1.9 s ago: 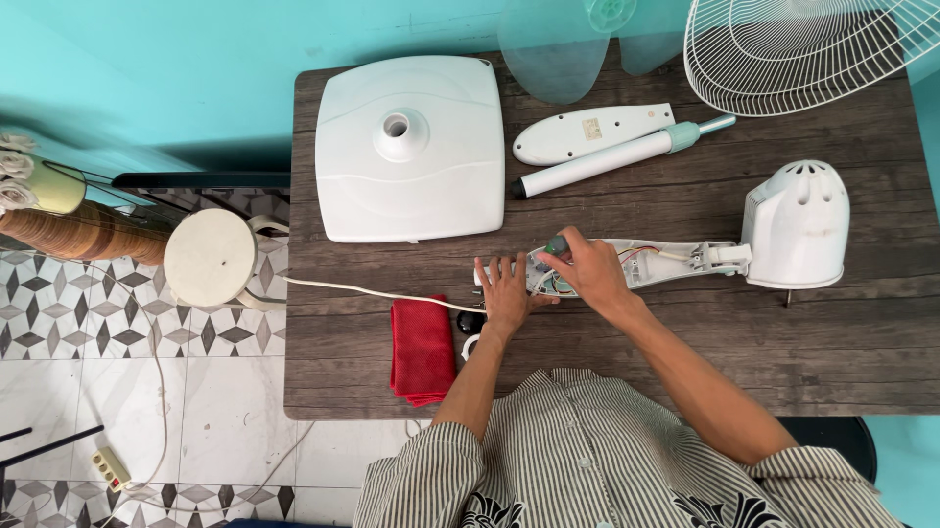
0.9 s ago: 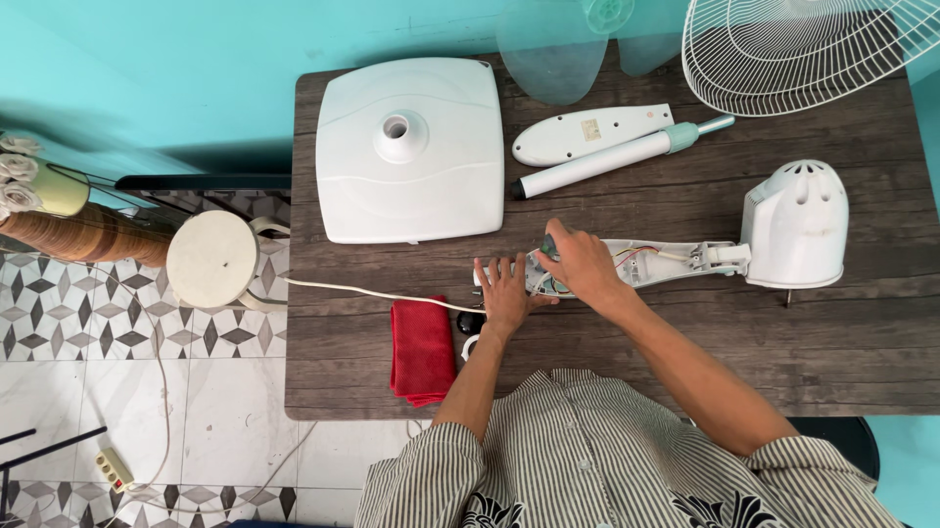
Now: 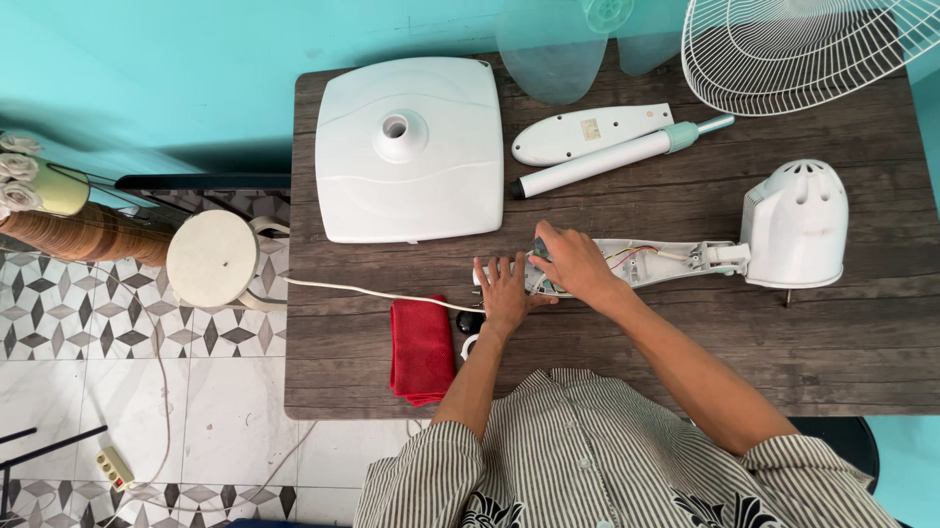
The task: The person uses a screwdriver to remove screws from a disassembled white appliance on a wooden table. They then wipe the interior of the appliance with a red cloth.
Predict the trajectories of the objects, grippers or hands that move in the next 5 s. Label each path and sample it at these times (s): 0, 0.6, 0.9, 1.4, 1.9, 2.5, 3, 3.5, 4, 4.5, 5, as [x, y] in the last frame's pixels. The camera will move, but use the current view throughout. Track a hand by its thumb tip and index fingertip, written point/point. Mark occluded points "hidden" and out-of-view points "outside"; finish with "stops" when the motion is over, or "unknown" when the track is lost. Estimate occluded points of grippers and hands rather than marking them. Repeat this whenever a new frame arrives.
right hand: [531, 259]/[544, 241] [533, 261]/[538, 241] [534, 268]/[536, 249] [524, 255]/[542, 235] [525, 258]/[544, 242] [536, 258]/[534, 240] [529, 257]/[534, 240] [534, 259]/[526, 233] [528, 260]/[529, 239] [533, 259]/[520, 227] [541, 265]/[514, 246]

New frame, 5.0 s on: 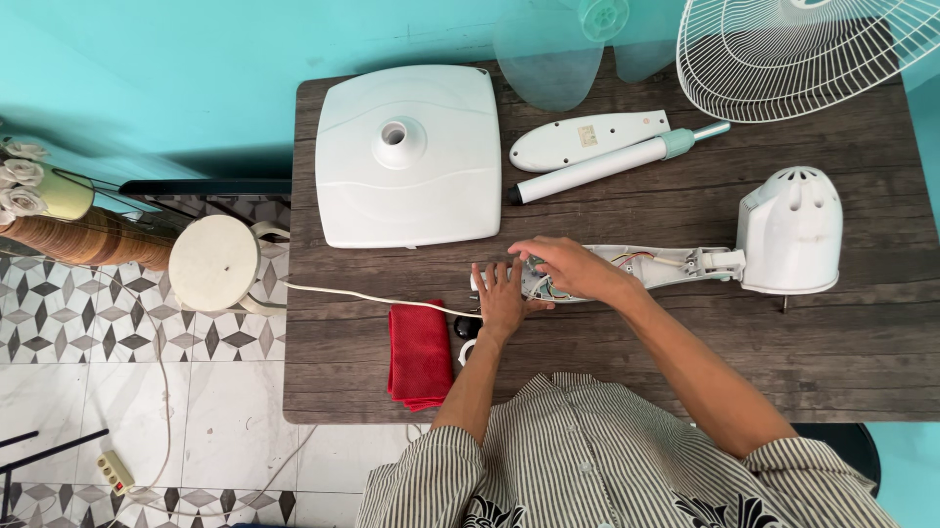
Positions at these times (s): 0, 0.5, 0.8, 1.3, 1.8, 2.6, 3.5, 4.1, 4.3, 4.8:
right hand: [540, 270]/[514, 250] [528, 263]/[517, 236] [525, 262]/[529, 237] [531, 258]/[519, 235] [521, 256]/[521, 239] [538, 260]/[517, 236] [535, 259]/[518, 230] [523, 260]/[515, 219] [529, 259]/[516, 225] [524, 268]/[512, 241]

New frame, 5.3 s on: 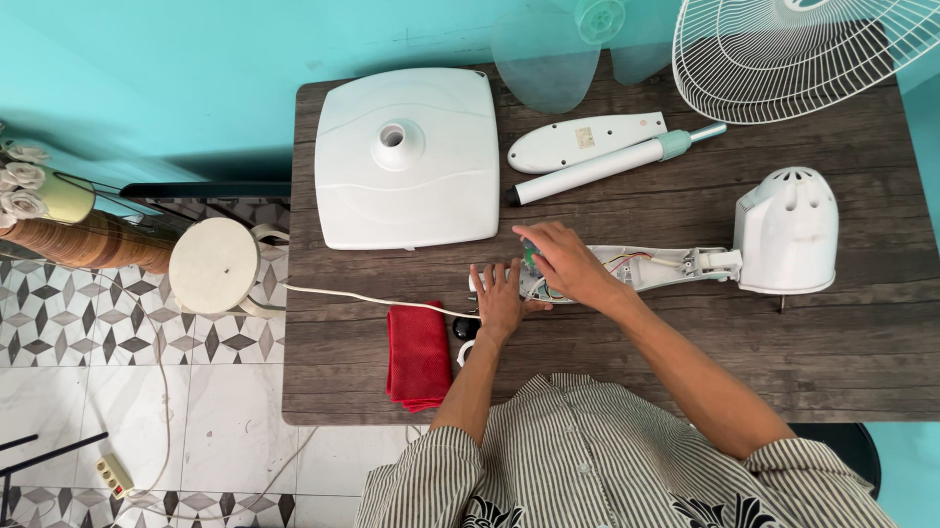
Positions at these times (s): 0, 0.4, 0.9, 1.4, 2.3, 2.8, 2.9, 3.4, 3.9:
right hand: [534, 258]/[518, 229] [527, 263]/[517, 240] [533, 258]/[513, 231] [525, 264]/[517, 248] [517, 267]/[511, 247] [526, 262]/[501, 234] [526, 261]/[502, 239] [515, 265]/[502, 250] [529, 261]/[508, 239]

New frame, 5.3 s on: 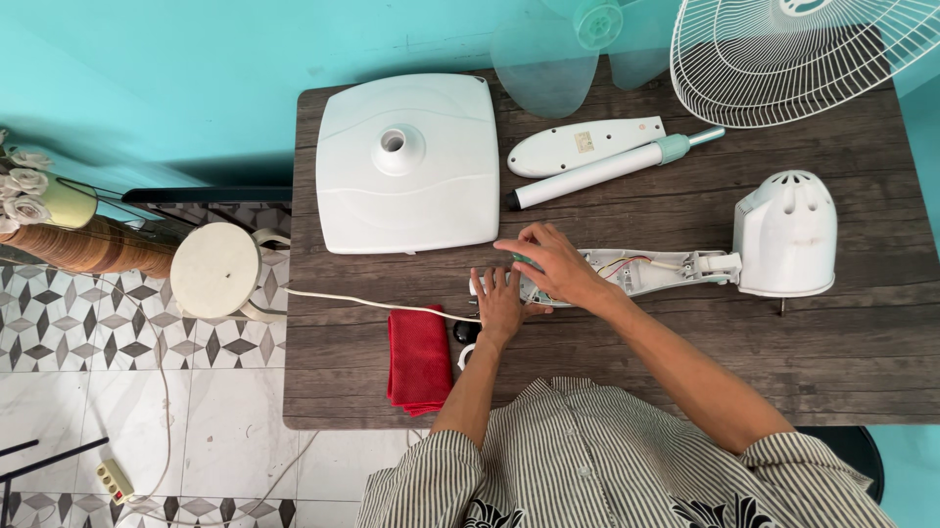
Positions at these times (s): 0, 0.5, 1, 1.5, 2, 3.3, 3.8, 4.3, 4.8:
right hand: [516, 268]/[498, 246] [530, 267]/[505, 244] [523, 265]/[501, 239] [516, 272]/[504, 257] [526, 266]/[500, 235] [520, 260]/[506, 239] [527, 259]/[514, 231] [530, 254]/[510, 223] [528, 260]/[516, 238]

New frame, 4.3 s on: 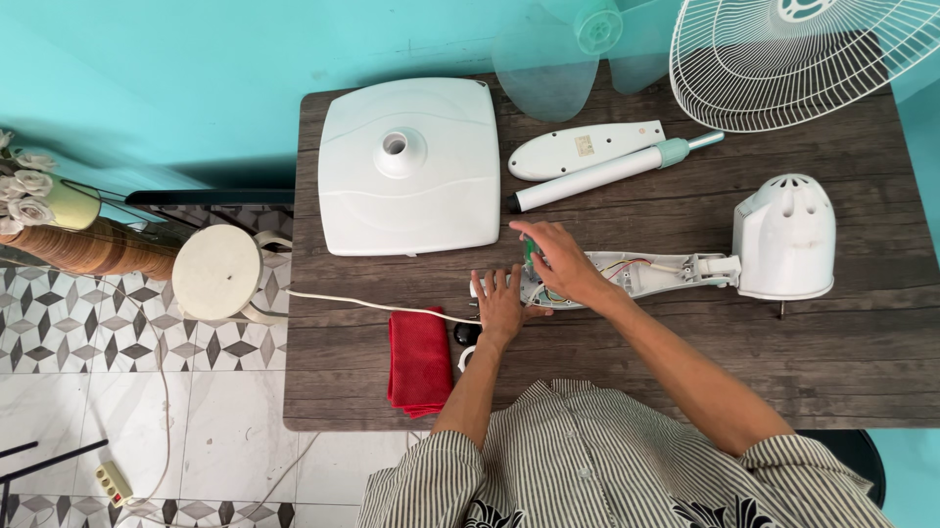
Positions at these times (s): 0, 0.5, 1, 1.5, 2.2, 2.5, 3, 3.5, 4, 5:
green-handled screwdriver: [530, 251] [535, 252] [536, 250] [536, 253] [542, 249] [549, 244] [598, 235] [576, 317] [595, 344] [599, 343]
right hand: [531, 256]/[512, 225] [529, 262]/[517, 239] [531, 262]/[519, 235] [542, 262]/[519, 237] [547, 259]/[526, 232] [555, 250]/[537, 221] [595, 242]/[604, 203] [565, 327]/[551, 300] [585, 354]/[553, 336] [572, 335]/[570, 319]

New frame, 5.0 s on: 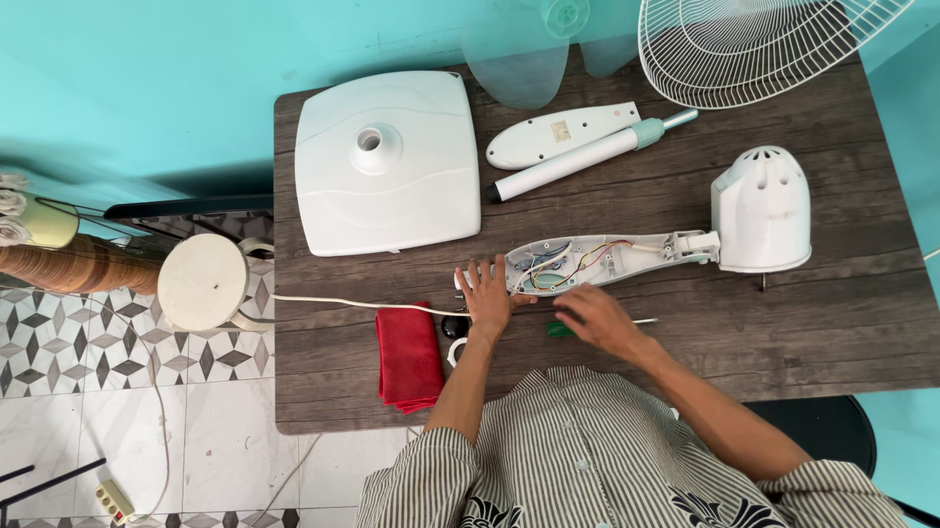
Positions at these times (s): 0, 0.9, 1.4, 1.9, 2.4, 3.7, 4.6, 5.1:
left hand: [538, 303]/[498, 256] [538, 303]/[498, 254] [539, 273]/[522, 254] [540, 273]/[536, 259] [533, 273]/[534, 264] [540, 271]/[535, 257] [543, 271]/[543, 253] [542, 269]/[543, 252]
right hand: [560, 319]/[557, 303] [578, 301]/[581, 233] stops

